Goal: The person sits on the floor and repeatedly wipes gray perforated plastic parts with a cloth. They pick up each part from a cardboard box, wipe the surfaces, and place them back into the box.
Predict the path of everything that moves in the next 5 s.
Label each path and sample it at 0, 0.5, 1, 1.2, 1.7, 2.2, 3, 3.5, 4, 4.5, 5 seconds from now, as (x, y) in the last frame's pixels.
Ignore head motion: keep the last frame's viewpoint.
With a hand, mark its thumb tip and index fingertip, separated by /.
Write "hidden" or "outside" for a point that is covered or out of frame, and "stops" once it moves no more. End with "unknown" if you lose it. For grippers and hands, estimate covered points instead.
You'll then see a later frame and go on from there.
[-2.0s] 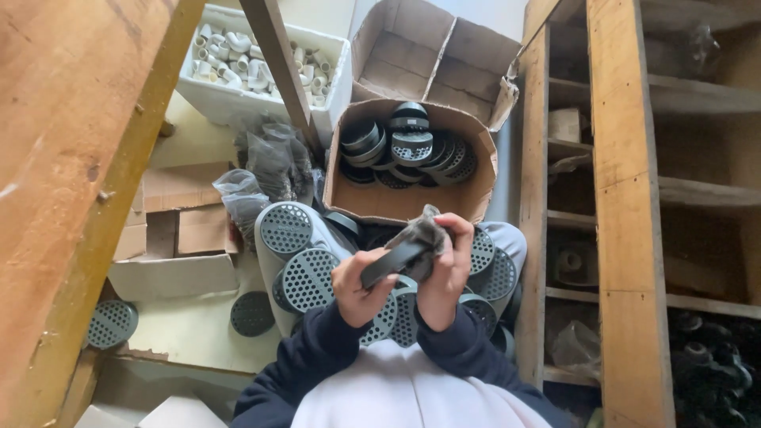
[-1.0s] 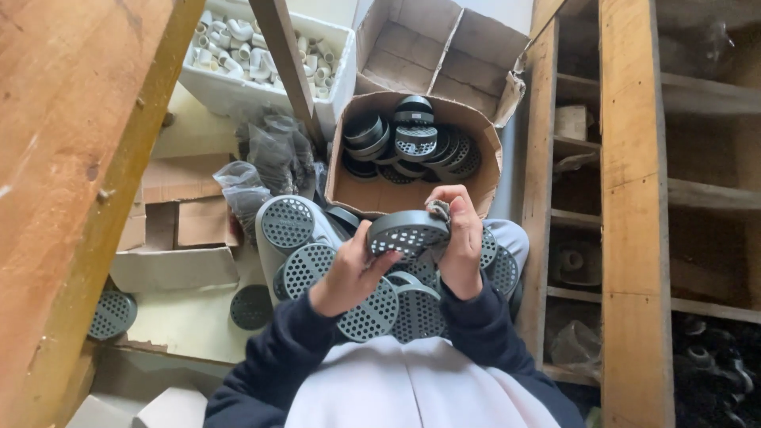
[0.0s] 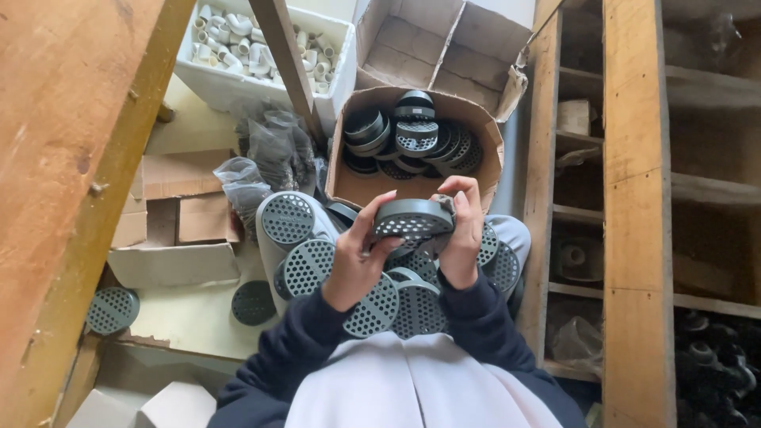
gray wiping cloth: (444, 206) (451, 224) (403, 223) (427, 216) (410, 222) (397, 224) (410, 233) (415, 200) (391, 201) (402, 236) (407, 202)
gray perforated plastic disc: (411, 222) (412, 231) (396, 246) (398, 228) (381, 218) (387, 230) (367, 229) (405, 238) (422, 213) (395, 203) (423, 220)
left hand: (401, 239)/(389, 195) (398, 243)/(387, 206) (401, 237)/(402, 219) (389, 222)/(399, 207) (359, 225)/(375, 186) (353, 222)/(376, 170) (328, 208)/(355, 184) (387, 220)/(401, 204) (383, 220)/(396, 223) (359, 216)/(385, 214) (377, 226)/(395, 218)
right hand: (461, 192)/(443, 188) (472, 197)/(467, 196) (415, 188)/(403, 184) (445, 184)/(432, 183) (423, 240)/(441, 221) (406, 225)/(387, 220) (430, 227)/(437, 220) (424, 226)/(430, 210) (402, 239)/(376, 216) (416, 254)/(394, 236) (411, 240)/(392, 209)

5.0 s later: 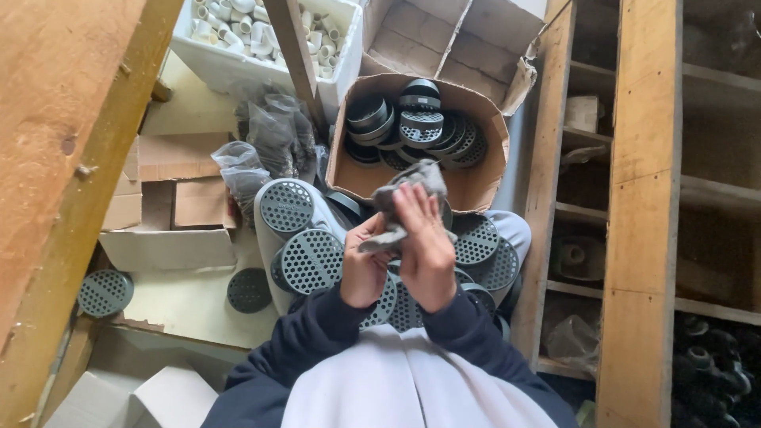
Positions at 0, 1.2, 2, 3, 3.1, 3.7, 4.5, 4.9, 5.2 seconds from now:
gray wiping cloth: (410, 196) (455, 324) (440, 168) (529, 175) (512, 179) (422, 181) (459, 199) (447, 220) (465, 215)
gray perforated plastic disc: (424, 214) (417, 314) stops
gray perforated plastic disc: (421, 124) (421, 124) (424, 117) (428, 164) (440, 177) (424, 203) (424, 230) (416, 236) (415, 227)
left hand: (378, 218)/(396, 211) (421, 298)/(426, 281) (411, 129)/(396, 119) (423, 158)/(424, 148) (420, 174)/(433, 174) (389, 220)/(412, 225) (418, 237)/(419, 233) (416, 238)/(412, 230) (410, 241)/(402, 230)
right hand: (413, 235)/(395, 203) (455, 308)/(457, 292) (444, 130)/(448, 124) (577, 179)/(554, 146) (531, 206)/(521, 157) (421, 234)/(411, 189) (469, 216)/(451, 188) (463, 228)/(438, 193) (475, 214)/(461, 198)

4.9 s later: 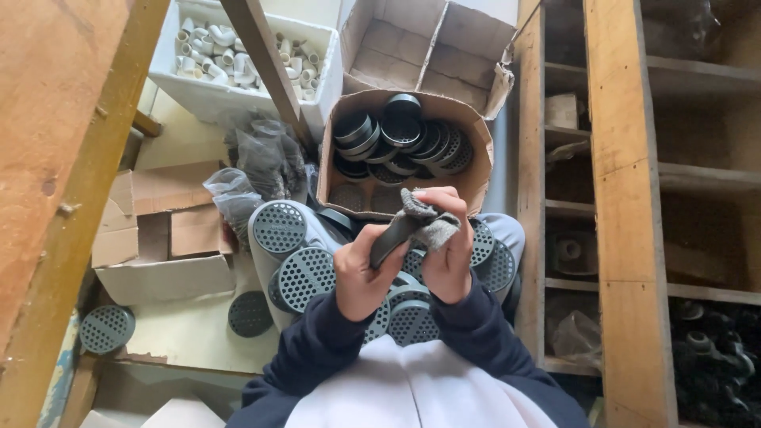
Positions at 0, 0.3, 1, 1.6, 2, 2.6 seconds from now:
gray wiping cloth: (428, 221) (447, 215) (469, 198) (487, 207) (413, 230) (474, 206)
gray perforated plastic disc: (395, 239) (395, 230) (419, 233) (421, 236) (397, 242) (422, 235)
left hand: (402, 242)/(397, 235) (397, 246)/(388, 236) (401, 248)/(391, 222) (410, 253)/(396, 205) (385, 239)/(401, 211) (403, 240)/(402, 204)
right hand: (443, 228)/(418, 196) (456, 213)/(443, 199) (466, 197)/(456, 189) (484, 204)/(465, 201) (434, 204)/(413, 202) (474, 202)/(449, 204)

